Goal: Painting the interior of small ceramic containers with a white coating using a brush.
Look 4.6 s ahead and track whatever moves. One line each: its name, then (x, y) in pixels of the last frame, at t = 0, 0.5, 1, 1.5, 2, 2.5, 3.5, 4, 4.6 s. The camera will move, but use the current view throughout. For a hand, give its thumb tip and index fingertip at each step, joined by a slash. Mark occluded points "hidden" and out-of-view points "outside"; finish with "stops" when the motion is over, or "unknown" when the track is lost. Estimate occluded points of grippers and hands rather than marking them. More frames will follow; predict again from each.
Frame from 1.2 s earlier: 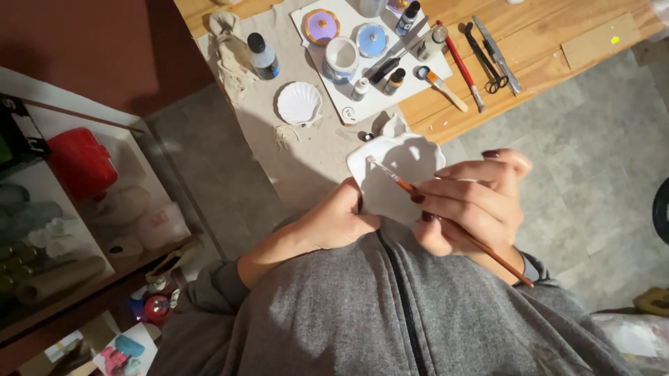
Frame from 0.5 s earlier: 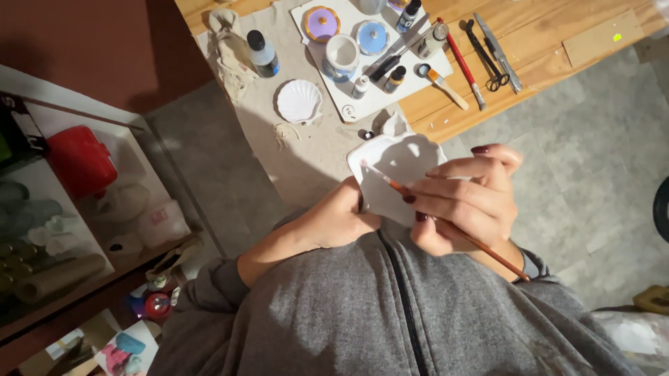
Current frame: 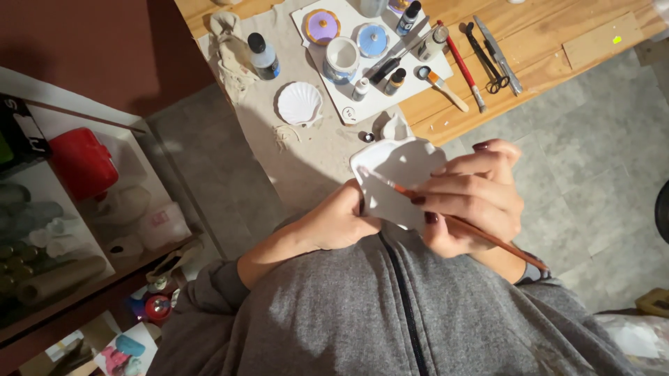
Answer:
large white shell-shaped ceramic dish: (398, 181) (398, 181) (397, 181) (397, 177) (394, 171) (394, 169) (395, 170) (391, 166) (389, 169)
thin paintbrush with orange-brown handle: (453, 219) (454, 218) (450, 214) (462, 218) (446, 229) (446, 224) (439, 214) (441, 214) (452, 223)
left hand: (382, 221)/(400, 199) (383, 223)/(402, 199) (381, 222)/(400, 198) (378, 222)/(395, 186) (381, 217)/(398, 191) (375, 215)/(398, 195) (378, 217)/(398, 193) (379, 214)/(395, 188) (375, 213)/(391, 180)

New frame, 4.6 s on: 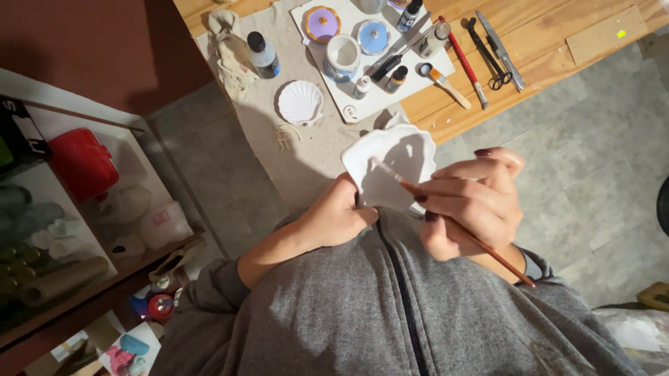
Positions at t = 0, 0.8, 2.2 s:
thin paintbrush with orange-brown handle: (452, 221) (452, 217) (439, 228)
right hand: (425, 204)/(427, 193) (430, 200)/(430, 190) (416, 219)/(415, 206)

